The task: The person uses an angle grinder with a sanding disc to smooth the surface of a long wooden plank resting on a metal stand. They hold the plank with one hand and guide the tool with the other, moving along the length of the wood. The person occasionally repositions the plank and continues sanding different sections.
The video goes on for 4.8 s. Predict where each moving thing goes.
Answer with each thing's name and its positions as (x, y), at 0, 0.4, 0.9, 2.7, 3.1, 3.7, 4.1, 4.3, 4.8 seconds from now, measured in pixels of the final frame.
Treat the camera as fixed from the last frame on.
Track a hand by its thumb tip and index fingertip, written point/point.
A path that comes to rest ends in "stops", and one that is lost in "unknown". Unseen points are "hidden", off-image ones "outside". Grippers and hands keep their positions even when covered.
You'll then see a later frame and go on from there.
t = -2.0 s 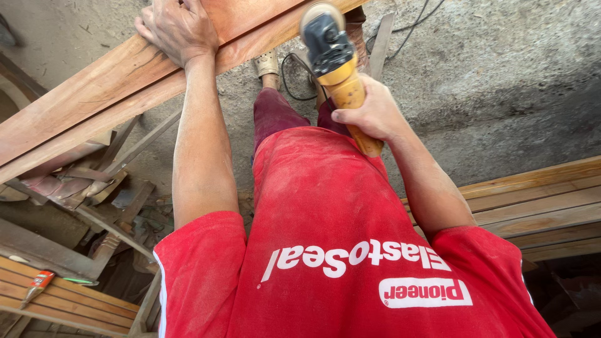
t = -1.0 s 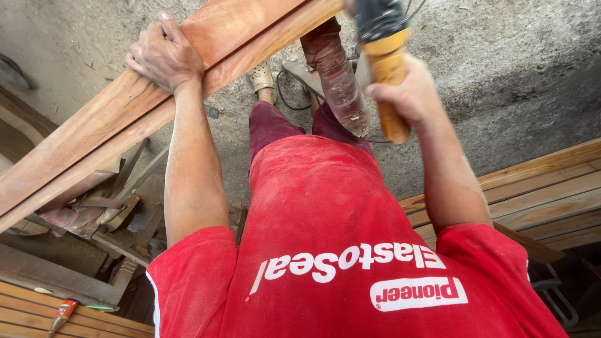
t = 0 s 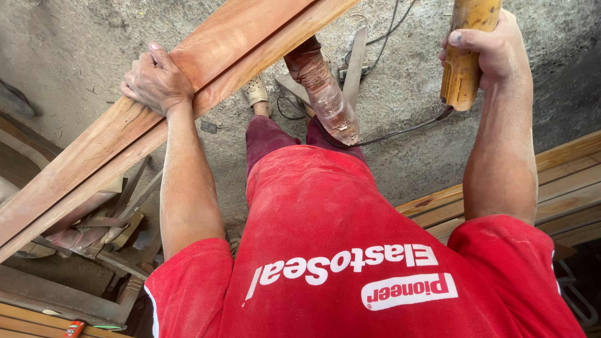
yellow and black angle grinder: (472, 23) (380, 53) (478, 13) (358, 84) (286, 117) (237, 147) (270, 125) (249, 140) (268, 124)
right hand: (453, 37)/(452, 24) (380, 93)/(379, 64) (458, 35)/(463, 4) (354, 120)/(355, 93) (290, 151)/(285, 127) (246, 179)/(238, 155) (266, 161)/(261, 136) (250, 173)/(244, 148) (267, 157)/(264, 134)

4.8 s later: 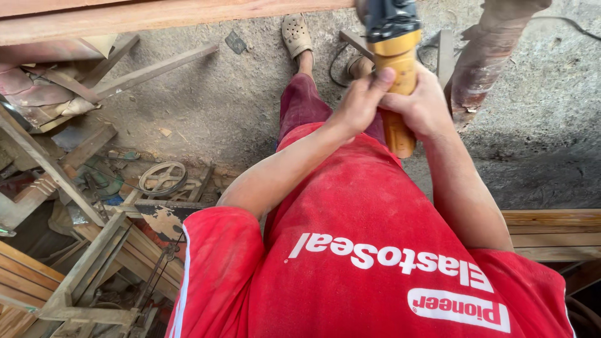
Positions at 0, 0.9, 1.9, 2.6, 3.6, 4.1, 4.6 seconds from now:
yellow and black angle grinder: (395, 62) (268, 78) (246, 77) (396, 59) (393, 52) (487, 50) (379, 51)
left hand: (383, 71)/(396, 76) (267, 97)/(285, 87) (242, 91)/(267, 84) (394, 72)/(394, 84) (390, 68)/(393, 73) (486, 58)/(455, 75) (380, 66)/(382, 72)
right hand: (378, 95)/(383, 70) (273, 114)/(280, 85) (250, 113)/(259, 83) (383, 93)/(388, 70) (379, 90)/(387, 60) (468, 76)/(475, 51) (374, 90)/(384, 63)

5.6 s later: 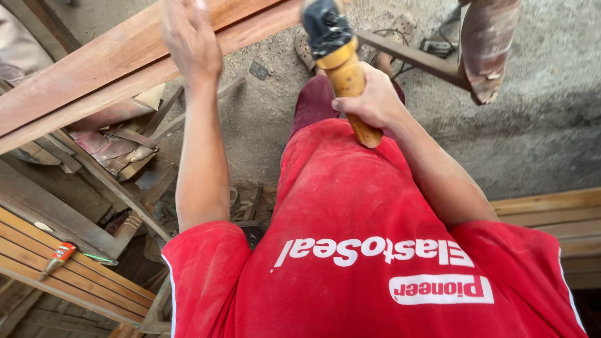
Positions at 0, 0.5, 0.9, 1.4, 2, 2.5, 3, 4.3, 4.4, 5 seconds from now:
yellow and black angle grinder: (342, 68) (421, 41) (391, 54) (516, 24) (509, 22) (452, 32) (530, 22) (384, 75) (366, 74) (304, 89)
left hand: (206, 9)/(198, 2) outside outside outside outside outside outside unknown
right hand: (338, 106)/(343, 80) (397, 71)/(406, 51) (378, 90)/(385, 68) (490, 40)/(495, 18) (484, 44)/(491, 20) (434, 70)/(439, 45) (502, 49)/(506, 23) (376, 112)/(377, 88) (361, 112)/(360, 87) (297, 126)/(298, 104)

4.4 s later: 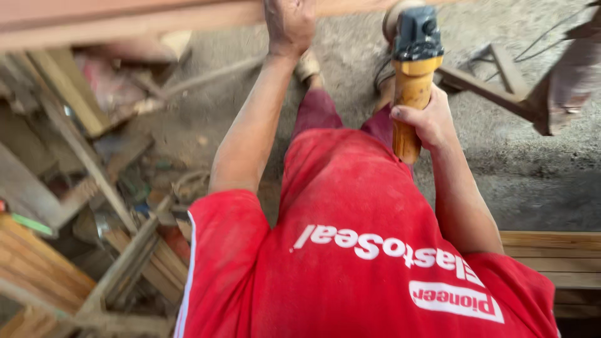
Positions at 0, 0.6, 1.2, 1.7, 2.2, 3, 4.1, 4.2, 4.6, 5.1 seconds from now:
yellow and black angle grinder: (414, 79) (351, 71) (245, 69) (297, 69) (341, 68) (388, 65) (418, 71) (432, 67) (498, 68) (384, 60)
right hand: (396, 113)/(402, 90) (333, 105)/(339, 84) (243, 106)/(257, 77) (285, 105)/(293, 80) (325, 104)/(329, 80) (376, 99)/(379, 77) (402, 100)/(407, 77) (417, 99)/(422, 77) (474, 92)/(481, 73) (373, 95)/(385, 64)

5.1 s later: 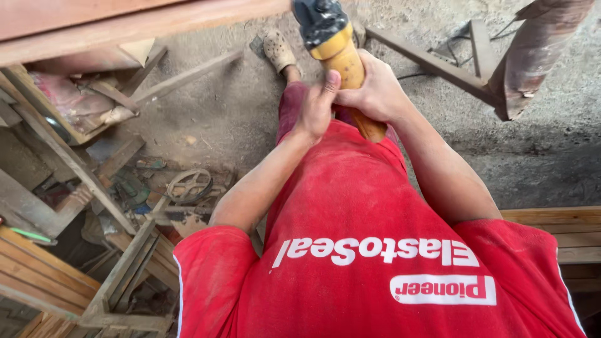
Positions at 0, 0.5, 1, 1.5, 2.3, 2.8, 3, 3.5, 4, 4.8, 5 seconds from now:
yellow and black angle grinder: (338, 58) (454, 52) (287, 65) (363, 59) (372, 55) (395, 52) (417, 52) (423, 43) (510, 58) (437, 51) (425, 51)
left hand: (331, 72)/(351, 67) (446, 63)/(432, 80) (285, 80)/(304, 75) (355, 72)/(373, 78) (366, 67)/(373, 82) (387, 61)/(390, 76) (402, 61)/(385, 76) outside outside outside outside
right hand: (332, 95)/(340, 62) (425, 81)/(428, 64) (285, 101)/(288, 74) (348, 92)/(352, 68) (358, 85)/(362, 63) (374, 75)/(381, 58) (393, 72)/(399, 56) (402, 68)/(410, 51) (497, 53)/(497, 42) (422, 79)/(428, 58) (416, 81)/(421, 61)

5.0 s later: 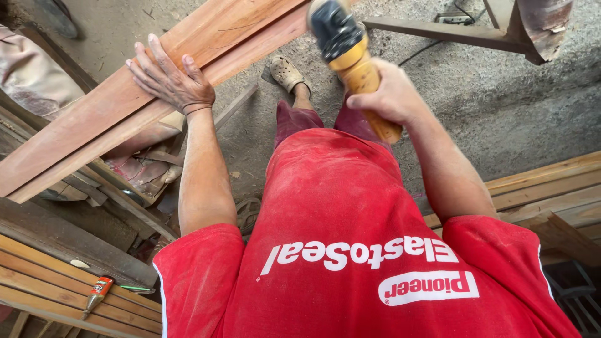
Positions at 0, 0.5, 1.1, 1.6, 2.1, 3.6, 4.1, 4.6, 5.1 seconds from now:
yellow and black angle grinder: (355, 68) (410, 48) (490, 26) (379, 53) (488, 19) (394, 49) (314, 90) (390, 53) (291, 115)
right hand: (354, 101)/(358, 75) (392, 84)/(396, 58) (468, 41)/(471, 19) (381, 89)/(382, 61) (461, 46)/(466, 21) (382, 82)/(387, 63) (326, 123)/(325, 96) (389, 87)/(387, 69) (298, 148)/(293, 128)

